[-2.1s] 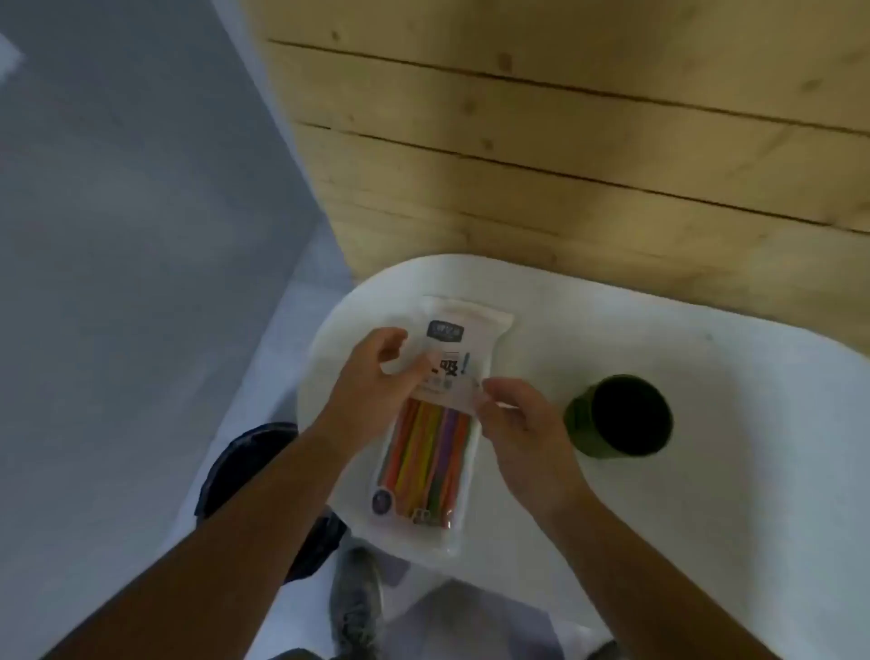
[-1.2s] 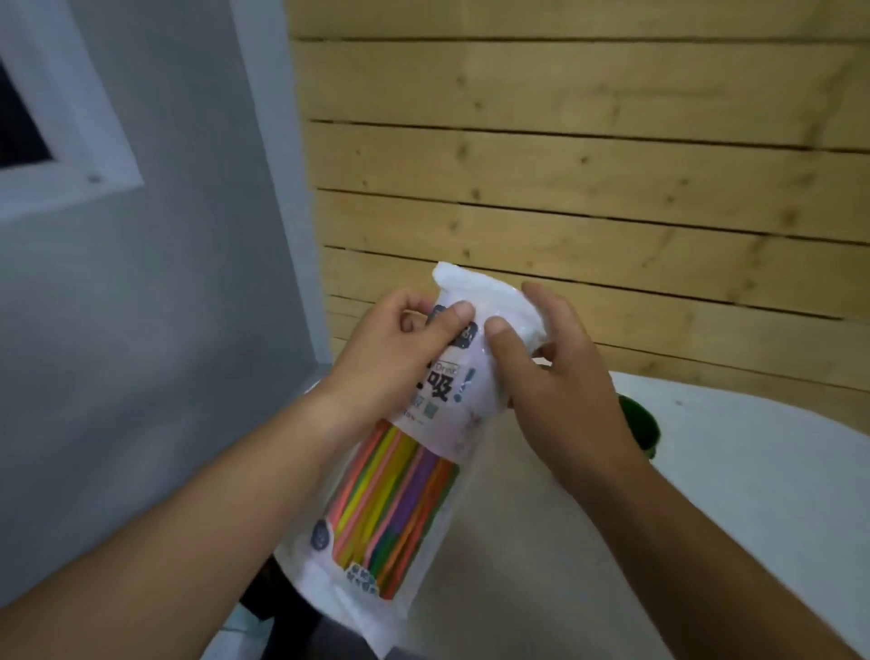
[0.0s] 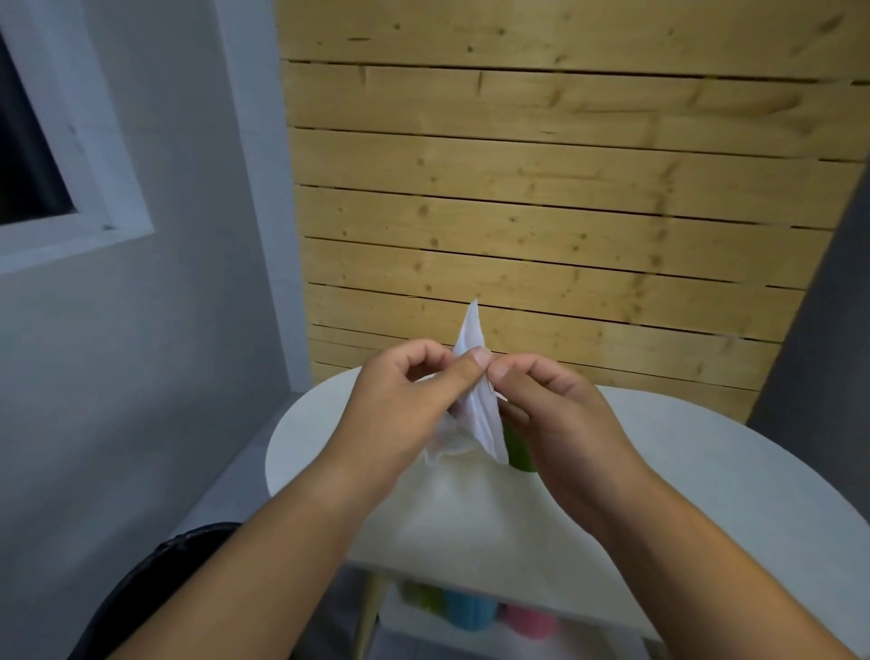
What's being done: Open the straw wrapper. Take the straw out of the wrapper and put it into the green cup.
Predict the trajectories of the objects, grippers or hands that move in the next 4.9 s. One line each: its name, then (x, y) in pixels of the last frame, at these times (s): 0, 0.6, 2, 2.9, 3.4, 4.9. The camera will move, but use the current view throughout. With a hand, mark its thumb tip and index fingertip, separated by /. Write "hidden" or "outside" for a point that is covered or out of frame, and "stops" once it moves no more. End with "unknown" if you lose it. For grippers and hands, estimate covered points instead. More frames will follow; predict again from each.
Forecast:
white plastic straw packet: (465, 408) (460, 420) (463, 409) (420, 331) (422, 328) (396, 369)
left hand: (482, 350)/(470, 381) (473, 371)/(474, 387) (455, 371)/(441, 398) (461, 328)/(436, 311) (494, 372)/(493, 346) (449, 362)/(440, 348)
right hand: (493, 369)/(477, 381) (480, 378)/(456, 402) (520, 367)/(507, 367) (555, 383)/(502, 387) (536, 395)/(506, 388) (575, 345)/(567, 361)

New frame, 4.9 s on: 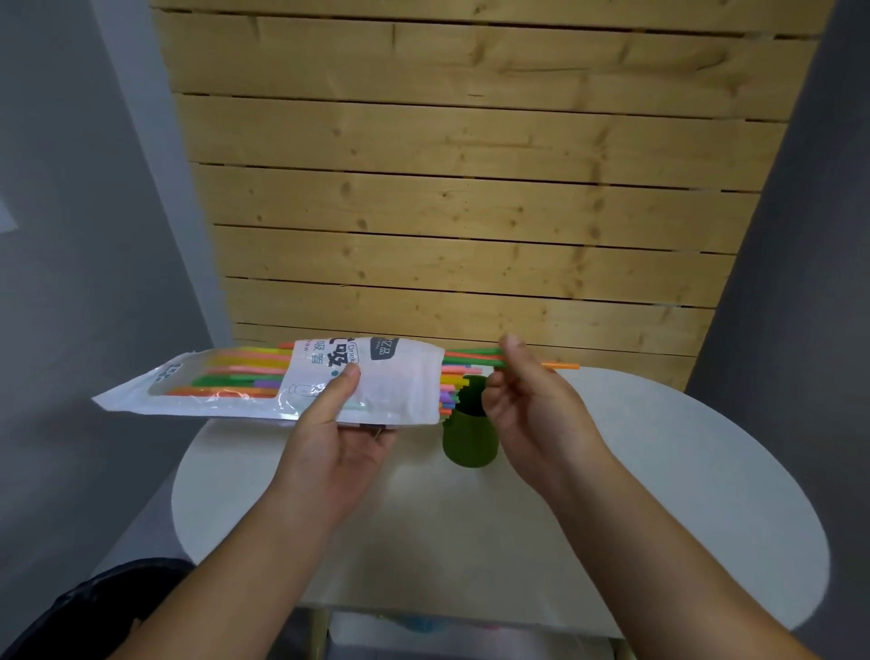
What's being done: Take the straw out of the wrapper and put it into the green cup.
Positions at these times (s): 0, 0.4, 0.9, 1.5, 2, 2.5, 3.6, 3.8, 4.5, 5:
white plastic straw packet: (292, 382) (308, 385) (269, 393) (280, 395) (293, 392) (300, 386) (279, 389) (295, 395) (263, 401) (266, 402)
small bunch of green and orange straws: (438, 359) (464, 337) (536, 324) (594, 356) (523, 369) (523, 376) stops
bunch of pink, yellow and blue straws: hidden hidden hidden hidden hidden (455, 384) (429, 384) (441, 383) (518, 356) (604, 369)
left hand: (366, 365)/(357, 347) (370, 360)/(363, 349) (338, 362)/(337, 357) (357, 371)/(349, 365) (371, 375)/(363, 366) (380, 367)/(367, 351) (363, 370)/(355, 358) (374, 375)/(368, 362) (344, 375)/(336, 365) (350, 380)/(339, 370)
right hand: (503, 335)/(497, 352) (532, 309)/(511, 323) (615, 294)/(607, 309) (641, 305)/(631, 324) (539, 343)/(546, 349) (480, 360)/(469, 376) (473, 361)/(469, 392) (482, 347)/(461, 362) (587, 308)/(556, 327) (648, 308)/(620, 341)

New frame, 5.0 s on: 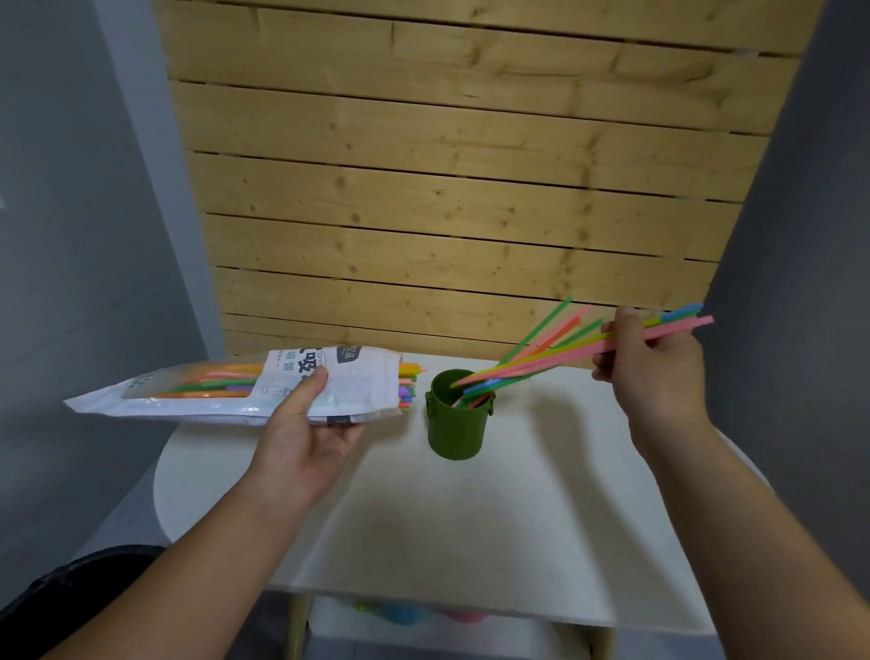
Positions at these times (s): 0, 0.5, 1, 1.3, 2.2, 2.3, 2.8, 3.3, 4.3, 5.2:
white plastic straw packet: (253, 386) (264, 386) (273, 386) (273, 386) (246, 376) (245, 376) (263, 382) (234, 387) (230, 389) (249, 385)
bunch of pink, yellow and blue straws: (578, 351) (500, 358) (502, 366) (517, 367) (517, 367) (517, 367) (517, 367) (517, 367) hidden hidden
bunch of orange and yellow straws: hidden hidden hidden (429, 386) (402, 361) (401, 361) (416, 361) (491, 353) (547, 367) (511, 359)
left hand: (337, 367)/(327, 358) (345, 373)/(333, 360) (353, 374)/(340, 361) (354, 372)/(341, 361) (333, 357)/(324, 346) (332, 356)/(321, 344) (345, 365)/(336, 353) (317, 359)/(312, 351) (316, 363)/(308, 355) (331, 366)/(321, 357)
right hand: (628, 304)/(600, 335) (522, 328)/(520, 346) (515, 353)/(529, 365) (510, 368)/(513, 418) (486, 356)/(479, 359) (477, 363)/(466, 370) (476, 339)/(446, 345) (572, 327)/(547, 337) (593, 329)/(565, 357) (510, 336)/(508, 361)

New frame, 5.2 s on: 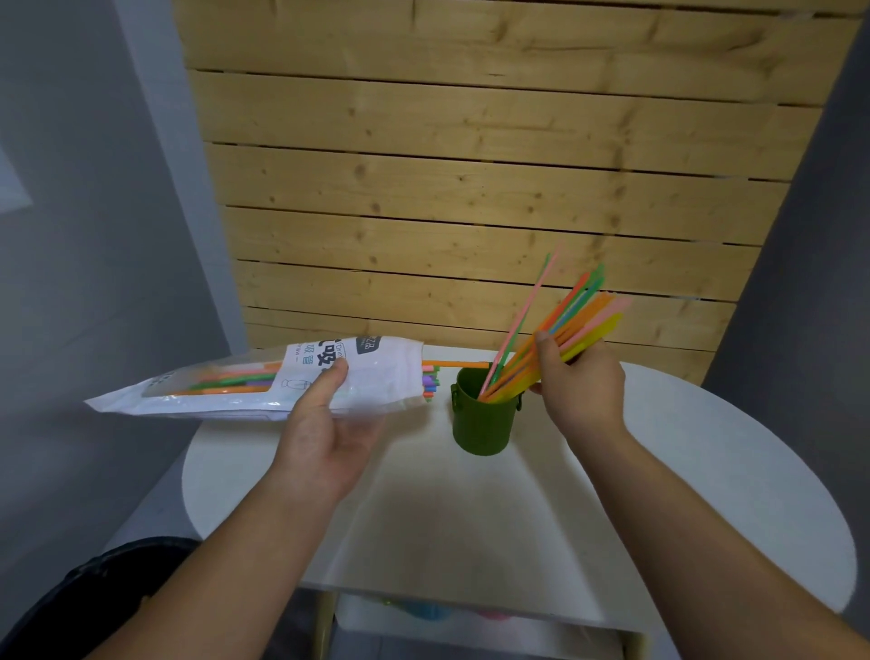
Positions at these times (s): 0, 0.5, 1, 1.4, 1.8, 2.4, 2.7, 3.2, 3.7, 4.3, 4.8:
white plastic straw packet: (275, 380) (280, 381) (291, 379) (288, 345) (294, 337) (282, 375) (286, 374) (284, 386) (266, 390) (279, 388) (287, 390)
bunch of orange and yellow straws: (549, 351) (530, 340) (541, 338) (541, 338) (541, 338) (541, 338) (541, 338) (541, 338) (541, 338) (541, 338) hidden
bunch of orange, green and pink straws: hidden hidden (456, 374) (479, 393) (491, 403) (451, 365) (456, 369) (488, 352) (597, 335) (588, 347) (546, 356)
left hand: (357, 360)/(346, 350) (362, 361)/(349, 352) (376, 359)/(364, 349) (390, 354)/(379, 325) (400, 359)/(390, 331) (373, 357)/(359, 348) (375, 357)/(367, 345) (369, 364)/(359, 357) (352, 363)/(343, 357) (367, 369)/(355, 362) (371, 368)/(358, 361)
right hand: (543, 327)/(540, 353) (524, 332)/(542, 332) (515, 340)/(497, 373) (482, 367)/(468, 387) (486, 381)/(475, 389) (516, 344)/(508, 358) (475, 355)/(467, 372) (550, 317)/(531, 329) (659, 303)/(647, 314) (612, 301)/(597, 324) (562, 324)/(558, 338)

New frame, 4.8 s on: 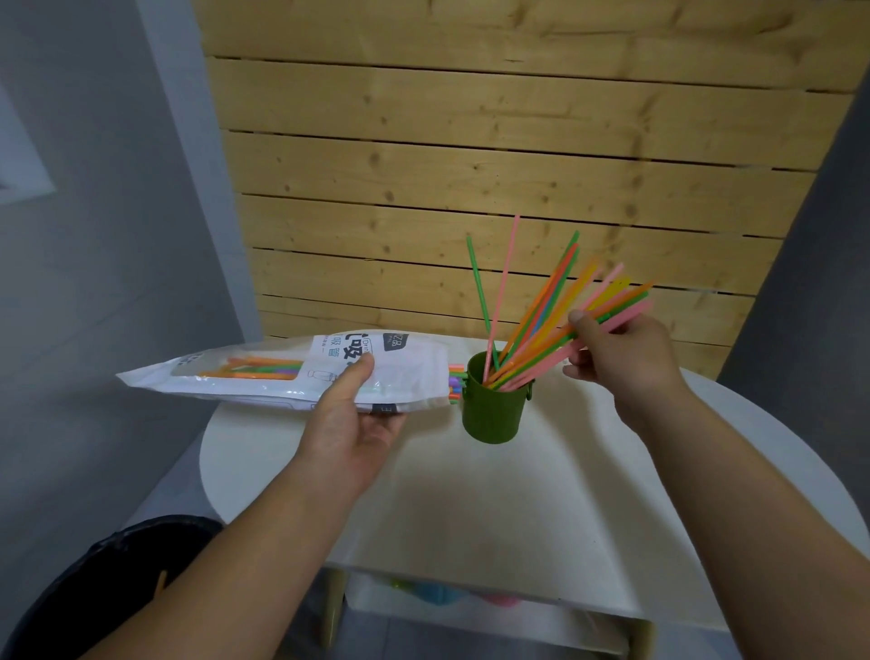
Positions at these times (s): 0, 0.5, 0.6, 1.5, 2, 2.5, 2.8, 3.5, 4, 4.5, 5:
white plastic straw packet: (302, 373) (314, 372) (315, 371) (310, 346) (303, 356) (311, 361) (323, 366) (293, 371) (289, 379) (309, 379) (313, 375)
bunch of orange, green and pink straws: (560, 343) (544, 330) (547, 331) (556, 333) stops
bunch of pink, green and orange straws: hidden hidden hidden (488, 372) (473, 356) (474, 353) (479, 349) (511, 324) (588, 325) (638, 351) (598, 344)
left hand: (385, 353)/(372, 347) (394, 356)/(382, 348) (398, 356)/(386, 347) (405, 340)/(393, 318) (396, 343)/(380, 328) (399, 346)/(390, 334) (406, 352)/(399, 341) (375, 348)/(367, 343) (371, 355)/(364, 347) (389, 358)/(377, 348) (394, 354)/(383, 344)
right hand: (577, 313)/(572, 327) (555, 311)/(570, 308) (552, 319)/(572, 313) (485, 360)/(477, 372) (518, 352)/(516, 350) (500, 342)/(479, 352) (508, 328)/(487, 348) (598, 289)/(578, 308) (669, 293)/(657, 309) (709, 313)/(694, 333) (640, 291)/(625, 325)

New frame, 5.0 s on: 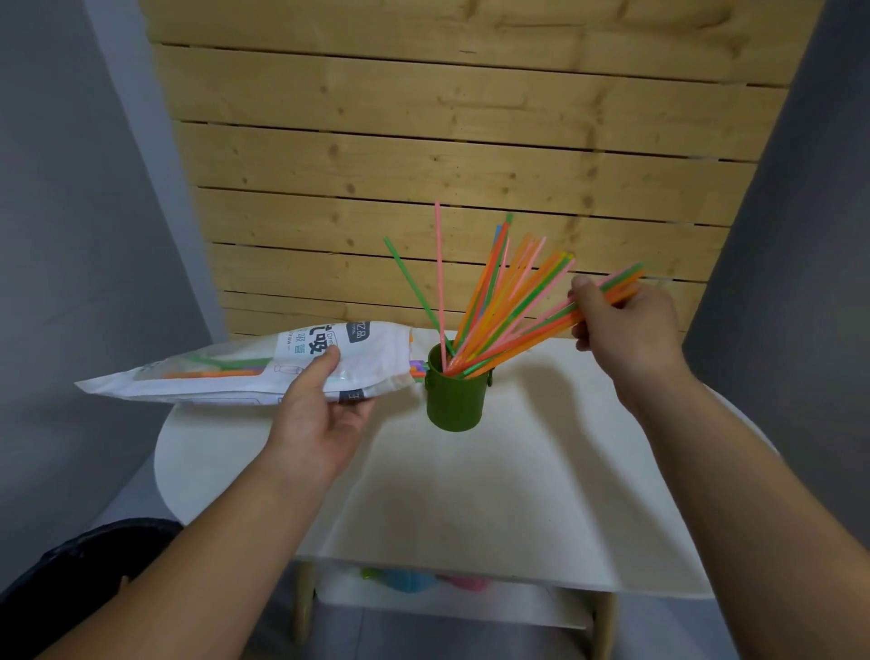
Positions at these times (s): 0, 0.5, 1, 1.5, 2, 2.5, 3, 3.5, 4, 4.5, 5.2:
white plastic straw packet: (266, 367) (260, 365) (258, 364) (264, 362) (269, 329) (263, 307) (264, 351) (258, 357) (276, 360) (278, 368) (246, 368)
bunch of pink, green and orange straws: (546, 328) (523, 328) (505, 319) (514, 325) (517, 325) (517, 325) (517, 325) (517, 325) (517, 325) hidden hidden
bunch of mostly green straws: hidden hidden hidden hidden hidden (451, 380) (429, 359) (417, 344) (426, 341) (437, 335) (479, 313)
left hand: (350, 344)/(340, 335) (345, 347)/(334, 337) (344, 347)/(331, 336) (352, 346)/(340, 337) (368, 330)/(357, 306) (363, 333)/(349, 307) (358, 343)/(343, 329) (349, 344)/(339, 330) (361, 348)/(350, 336) (360, 351)/(351, 343) (330, 345)/(323, 338)
right hand: (586, 276)/(573, 310) (532, 293)/(533, 313) (513, 295)/(519, 302) (507, 308)/(548, 314) (488, 326)/(448, 367) (450, 352)/(426, 365) (445, 346)/(438, 349) (473, 327)/(472, 333) (447, 331)/(440, 324) (485, 306)/(469, 330) (531, 281)/(510, 295)

